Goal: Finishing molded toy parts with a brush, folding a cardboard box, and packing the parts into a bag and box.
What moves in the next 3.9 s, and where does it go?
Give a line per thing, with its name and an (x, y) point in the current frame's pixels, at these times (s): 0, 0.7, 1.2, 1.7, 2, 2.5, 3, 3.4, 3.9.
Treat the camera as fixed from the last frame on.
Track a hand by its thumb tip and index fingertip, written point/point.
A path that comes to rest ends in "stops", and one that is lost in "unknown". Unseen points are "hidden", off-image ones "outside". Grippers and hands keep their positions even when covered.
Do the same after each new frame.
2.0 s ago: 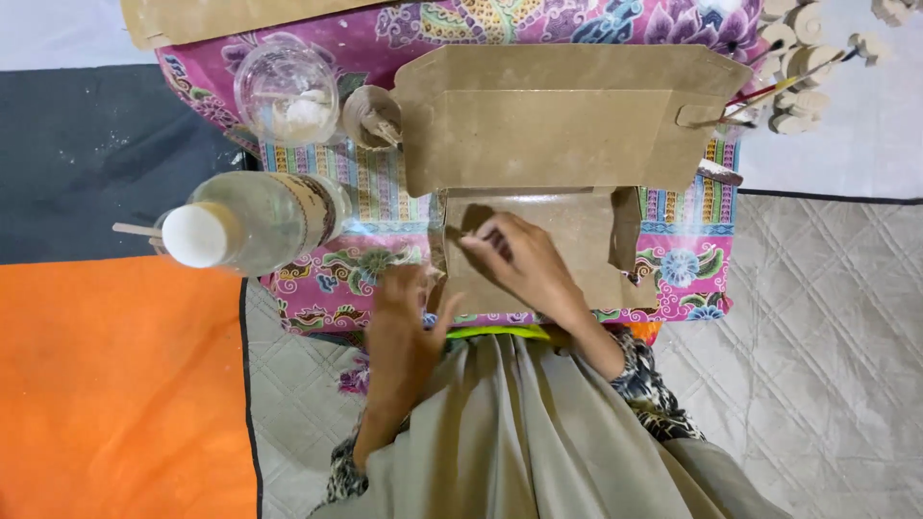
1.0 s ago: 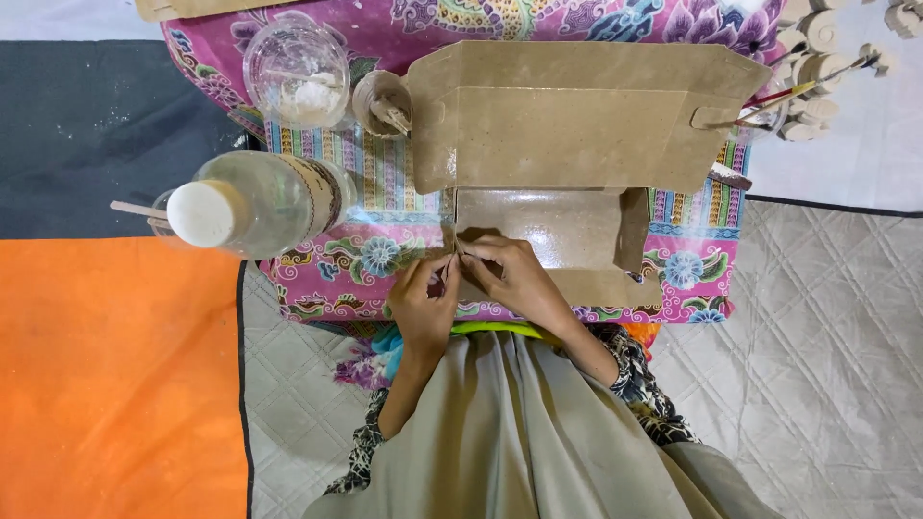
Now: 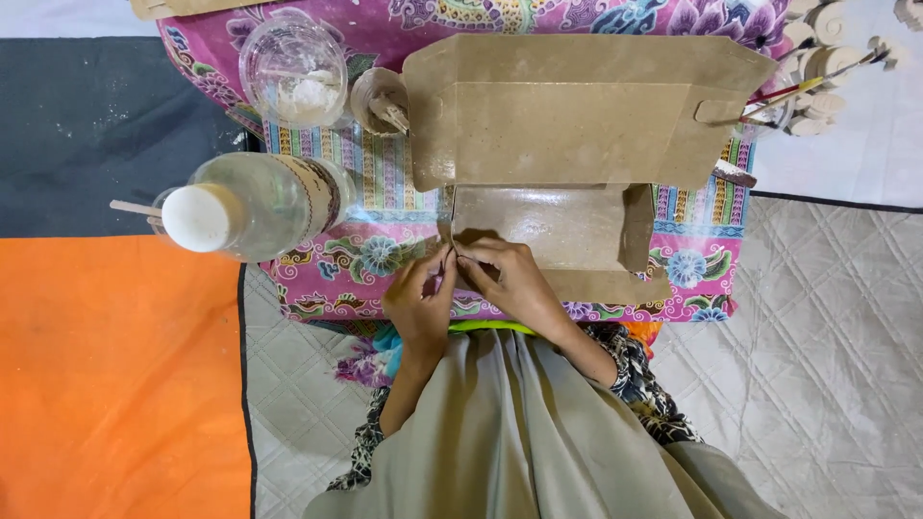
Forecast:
left hand: (451, 256)/(446, 252) (454, 257)/(451, 254) (454, 252)/(455, 250) (461, 250)/(443, 238) (556, 260)/(547, 251) (641, 267)/(634, 241) (632, 258)/(634, 250) stops
right hand: (464, 265)/(445, 258) (462, 263)/(457, 262) (459, 262)/(460, 264) (487, 276)/(469, 258) (659, 252)/(673, 237) (655, 285)/(680, 249) (651, 275)/(669, 256) (651, 275)/(666, 264) (653, 274)/(665, 271)

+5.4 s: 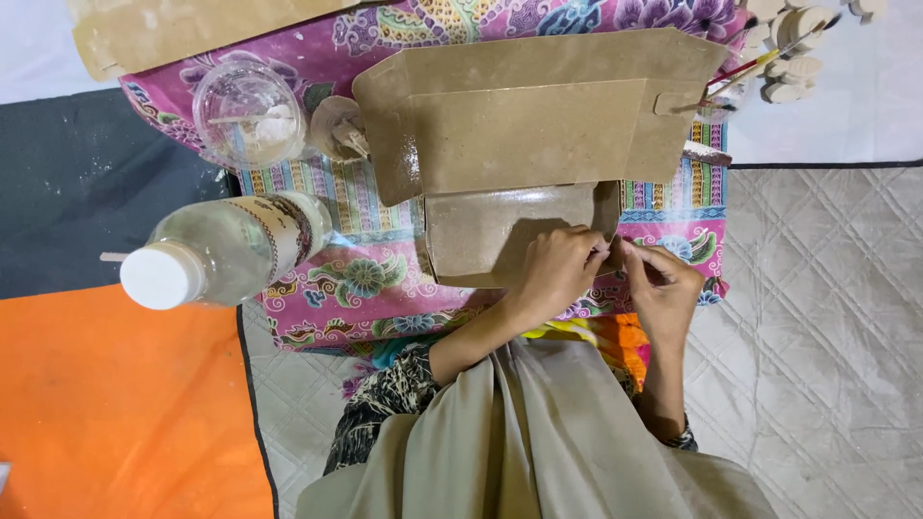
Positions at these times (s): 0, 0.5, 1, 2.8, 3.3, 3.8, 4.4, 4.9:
clear plastic bag: hidden hidden hidden hidden hidden outside (536, 70) (446, 184)
left hand: (599, 254)/(596, 259) (601, 260)/(598, 264) (608, 292)/(610, 260) (504, 289)/(508, 229) (508, 287)/(508, 227) (525, 281)/(519, 217) (428, 207)/(445, 196) (457, 236)/(430, 246)

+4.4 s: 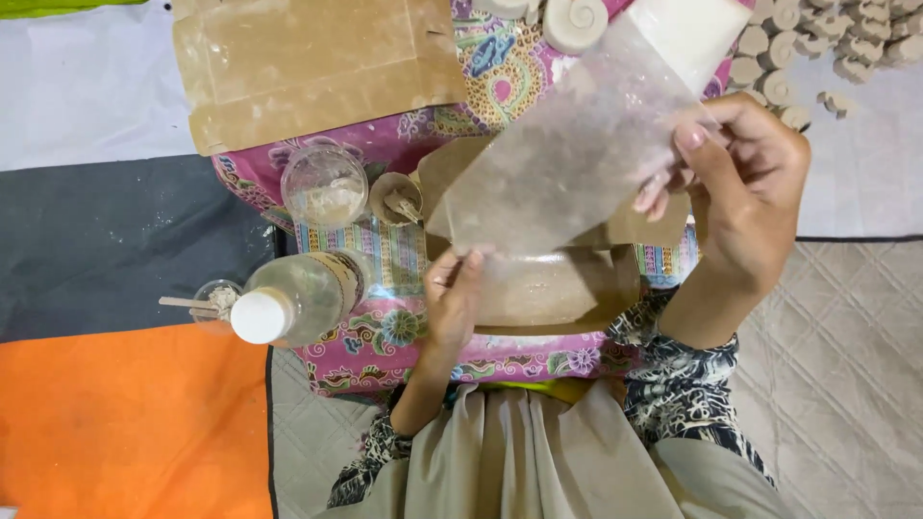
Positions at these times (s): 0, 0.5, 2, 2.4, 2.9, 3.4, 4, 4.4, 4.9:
clear plastic bag: (574, 151) (495, 239) (537, 267) (524, 238) (495, 237) (495, 229) (469, 226) (485, 254) (456, 154)
white molded spiral toy part: (574, 22) (574, 22) (574, 22) (574, 22) (574, 22) (570, 15) (558, 23) (571, 32) (660, 197)
left hand: (472, 258)/(487, 249) (499, 284)/(474, 292) (440, 286)/(425, 261) (527, 325)/(525, 329) (512, 295)/(512, 301) (460, 271)/(471, 277) (418, 275)/(425, 268) (439, 257)/(454, 239) (406, 235)/(454, 277)
right hand: (687, 124)/(668, 145) (551, 242)/(556, 210) (565, 304)/(553, 227) (533, 285)/(566, 199) (555, 287)/(531, 278) (604, 42)/outside (587, 44)/(594, 32) (572, 41)/(583, 22) (671, 211)/(692, 152)

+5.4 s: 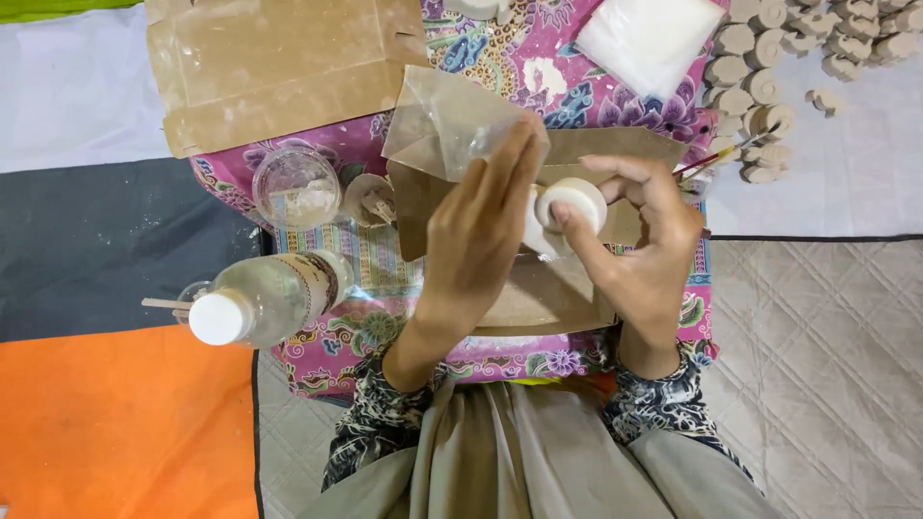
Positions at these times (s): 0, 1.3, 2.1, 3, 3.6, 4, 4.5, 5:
clear plastic bag: (464, 144) (476, 184) (521, 312) (510, 293) (523, 310) (524, 305) (525, 304) (531, 304)
white molded spiral toy part: (565, 213) (580, 181) (555, 246) (517, 247) (512, 253) (510, 260) (519, 269) (519, 274)
left hand: (520, 186)/(533, 134) (563, 231)/(589, 179) (521, 253)/(512, 296) (513, 256)/(510, 236) (502, 253)/(512, 236) (496, 262)/(499, 235) (516, 268)/(522, 244) (507, 274)/(522, 244)
right hand: (558, 197)/(589, 162) (594, 182)/(620, 152) (559, 243)/(550, 209) (533, 263)/(533, 243) (548, 247)/(540, 231) (628, 226)/(620, 200) (557, 275)/(558, 256) (546, 293)/(550, 272)

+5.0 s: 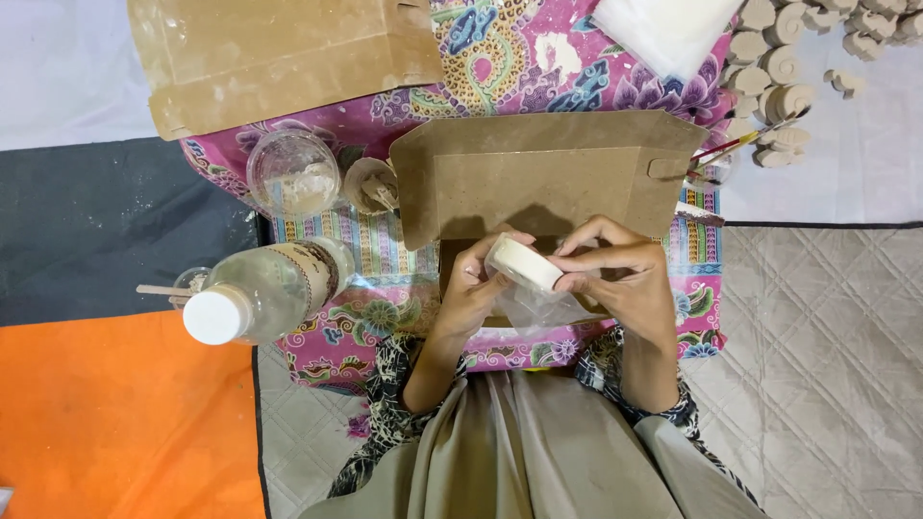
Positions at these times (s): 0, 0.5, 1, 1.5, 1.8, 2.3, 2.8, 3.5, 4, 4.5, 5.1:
clear plastic bag: (537, 296) (538, 293) (538, 291) (531, 290) (537, 296) (534, 306) (548, 321) (516, 318) (550, 311) (538, 298) (542, 276)
white molded spiral toy part: (525, 265) (530, 263) (528, 251) (528, 247) (542, 250) (538, 254) (535, 268) (519, 289) (534, 263) stops
left hand: (512, 265)/(527, 232) (520, 265)/(533, 230) (519, 247)/(523, 221) (524, 251)/(523, 225) (536, 258)/(536, 230) (509, 236)/(531, 219) (502, 248)/(505, 252) (498, 239)/(505, 242) (539, 281)/(525, 266) (543, 284)/(541, 255) (534, 275)/(537, 257)
right hand: (552, 285)/(557, 263) (647, 224)/(644, 228) (677, 252)/(682, 234) (655, 242)/(655, 232) (585, 271)/(602, 224) (548, 256)/(549, 234) (547, 259)/(539, 241) (530, 277)/(510, 273) (540, 230)/(527, 229) (561, 236)/(541, 233) (538, 224)/(534, 225)

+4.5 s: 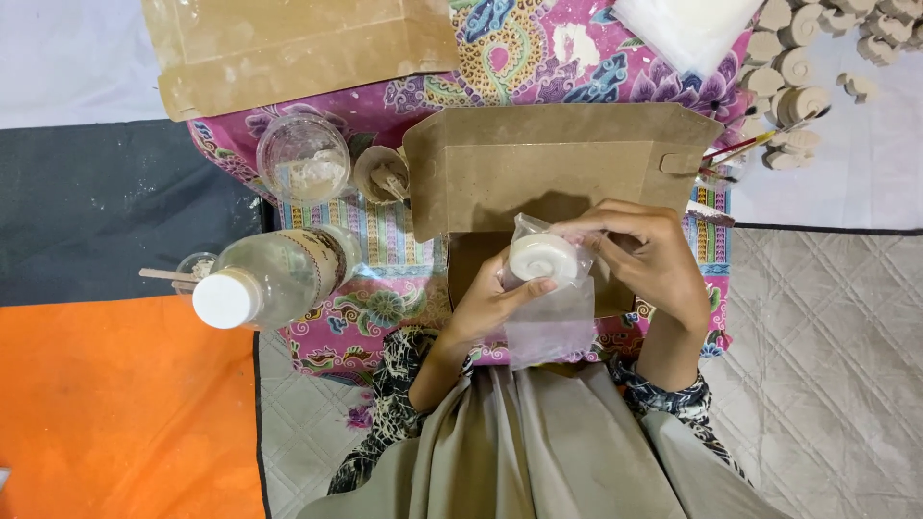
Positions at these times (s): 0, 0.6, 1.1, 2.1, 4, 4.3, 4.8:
clear plastic bag: (549, 296) (555, 274) (572, 236) (594, 207) (581, 248) (581, 260) (581, 259)
white molded spiral toy part: (544, 261) (543, 259) (550, 268) (543, 229) (522, 237) (525, 242) (527, 249)
left hand: (555, 282)/(553, 252) (546, 272)/(549, 254) (548, 275)/(554, 238) (514, 247)/(517, 217) (508, 255)/(506, 227) (481, 234)/(509, 206) (490, 234)/(516, 214)
right hand: (577, 233)/(557, 230) (555, 221)/(551, 222) (606, 181)/(607, 172) (562, 229)/(570, 208) (578, 263)/(543, 245) (574, 259)/(551, 237) (544, 256)/(550, 240)

